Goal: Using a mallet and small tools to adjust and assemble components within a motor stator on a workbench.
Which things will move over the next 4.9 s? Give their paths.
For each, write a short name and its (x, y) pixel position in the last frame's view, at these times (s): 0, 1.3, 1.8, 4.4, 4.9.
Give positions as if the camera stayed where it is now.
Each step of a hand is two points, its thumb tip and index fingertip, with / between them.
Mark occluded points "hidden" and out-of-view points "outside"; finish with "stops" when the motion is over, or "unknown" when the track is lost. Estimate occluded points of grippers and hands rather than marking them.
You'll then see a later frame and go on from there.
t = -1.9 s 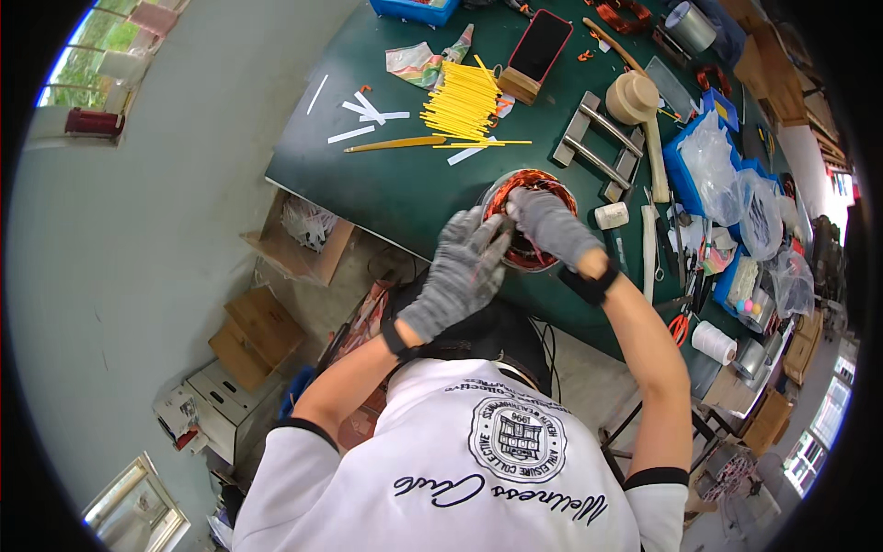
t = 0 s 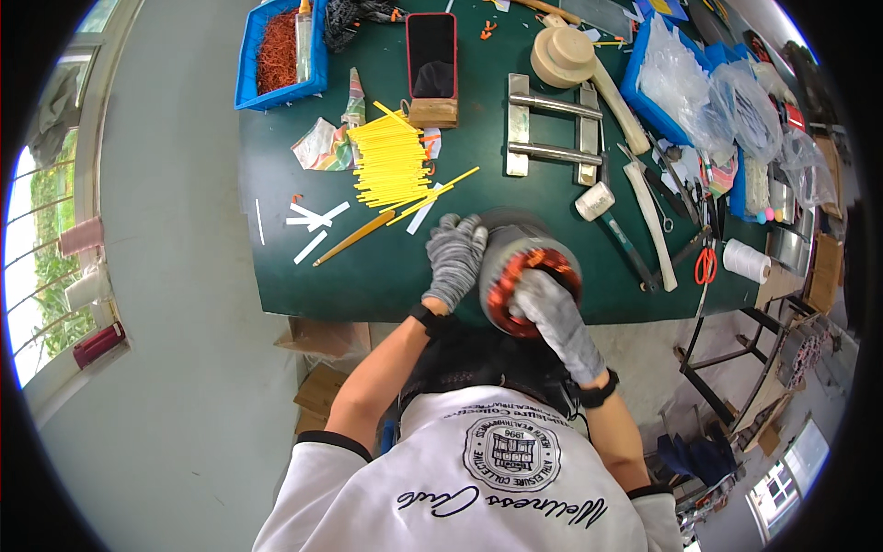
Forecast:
motor stator with copper windings: (530, 279) (508, 271) (506, 272) (527, 269) (526, 271)
white mallet with green handle: (610, 224) (657, 177) hidden hidden hidden
left hand: (477, 231)/(468, 225) (497, 302)/(499, 293) (484, 279)/(481, 271) (498, 276)/(503, 263) (502, 274)/(503, 252)
right hand: (521, 300)/(519, 291) (684, 283)/(676, 270) (701, 262)/(697, 233) (746, 244)/(739, 218) (697, 291)/(697, 257)

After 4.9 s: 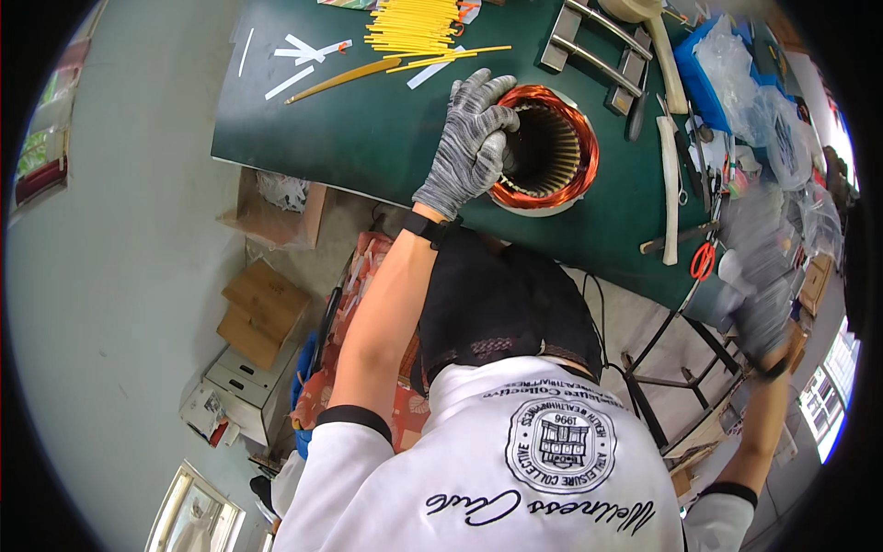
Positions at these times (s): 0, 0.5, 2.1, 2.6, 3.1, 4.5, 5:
motor stator with copper windings: (541, 148) (537, 146) (536, 149) (531, 148) (546, 146) (544, 147) (522, 160)
white mallet with green handle: hidden (577, 183) hidden hidden hidden hidden (625, 165)
left hand: (516, 133)/(517, 124) (500, 153)/(500, 141) (490, 138)/(505, 124) (496, 125)/(506, 115) (525, 120)/(530, 110) (494, 127)/(516, 119) (463, 137)/(485, 116)
right hand: (741, 224)/(741, 193) (717, 230)/(713, 194) (802, 138)/(782, 119) unknown

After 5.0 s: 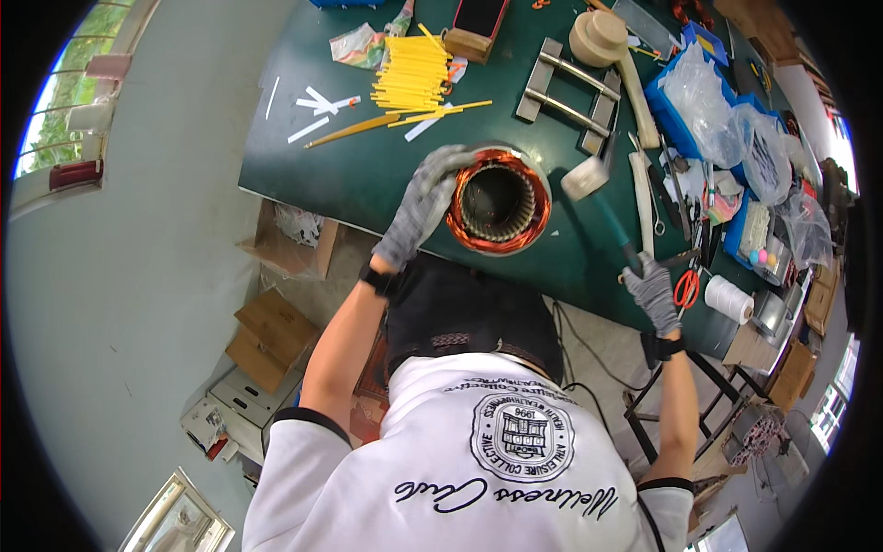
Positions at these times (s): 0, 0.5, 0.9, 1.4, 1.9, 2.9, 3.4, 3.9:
motor stator with copper windings: (498, 201) (488, 204) (488, 204) (480, 195) (488, 187) (485, 177) (497, 179) (494, 184)
white mallet with green handle: (603, 203) (591, 198) (586, 195) (579, 202) (569, 193) (630, 124) (644, 192) (693, 140)
left hand: (444, 183)/(463, 165) (361, 246)/(369, 228) (448, 208)/(454, 169) (503, 235)/(510, 195) (530, 239)/(532, 205) (526, 234)/(520, 190) (504, 234)/(529, 204) (531, 244)/(534, 201)
right hand: (621, 269)/(632, 258) (610, 165)/(612, 155) (595, 221)/(605, 200) (578, 225)/(584, 219) (599, 224)/(611, 205) (651, 197)/(652, 174) (618, 225)/(614, 205) (674, 210)/(671, 189)

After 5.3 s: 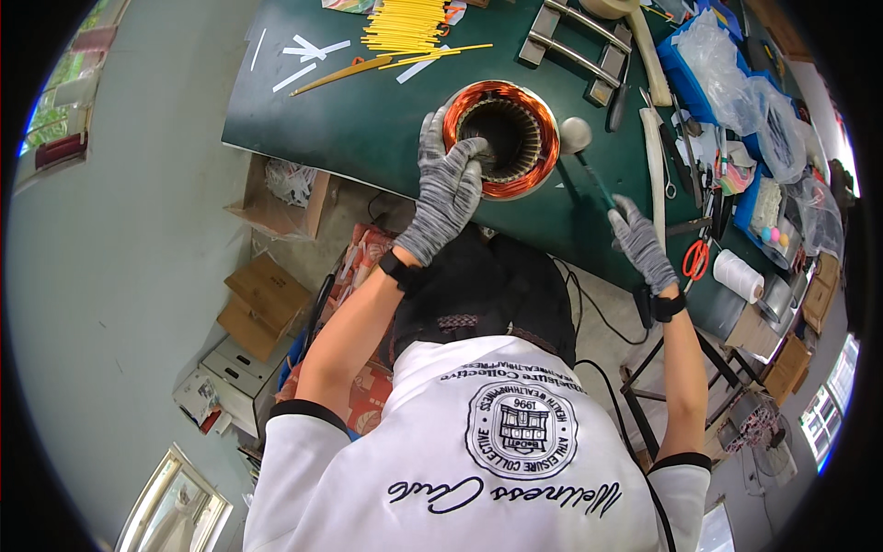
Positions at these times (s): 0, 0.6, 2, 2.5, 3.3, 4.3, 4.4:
motor stator with copper windings: (499, 139) (503, 136) (491, 143) (506, 129) (511, 124) (510, 136) (510, 136)
white mallet with green handle: (589, 166) hidden (549, 145) (569, 146) (624, 62) (621, 179) (621, 179)
chair with red patterned cushion: (345, 310) (345, 310) (345, 310) (345, 310) (345, 310) (356, 325) (362, 310)
left hand: (461, 165)/(484, 143) (472, 143)/(477, 131) (477, 131)/(480, 125) (471, 118)/(486, 102) (476, 121)/(484, 113) (428, 266)/(433, 254) (442, 267)/(449, 255)
right hand: (615, 215)/(617, 203) (756, 234)/(749, 204) (684, 222)/(675, 186) (666, 232)/(657, 202) (683, 205)/(684, 184) (638, 299)/(644, 287) (639, 310)/(645, 298)

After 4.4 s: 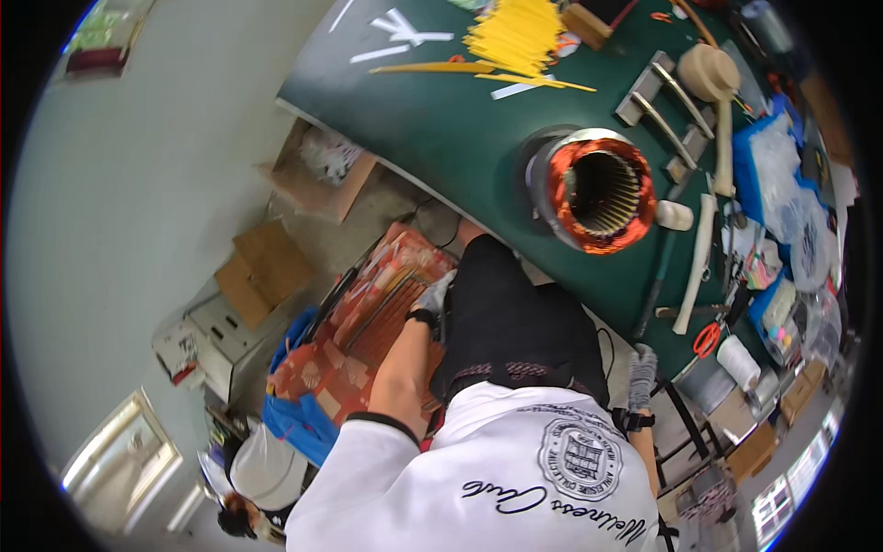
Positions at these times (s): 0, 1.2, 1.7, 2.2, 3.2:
chair with red patterned cushion: (366, 320) hidden (342, 259) (367, 292) (367, 292)
left hand: (451, 285)/(459, 272) (322, 290)/(325, 296) (339, 259)/(348, 266) (241, 307)/(238, 306) outside/(714, 438)
right hand: (636, 355)/(643, 345) (465, 366)/(471, 375) (524, 372)/(526, 377) (647, 414)/(653, 415) (695, 331)/(702, 320)

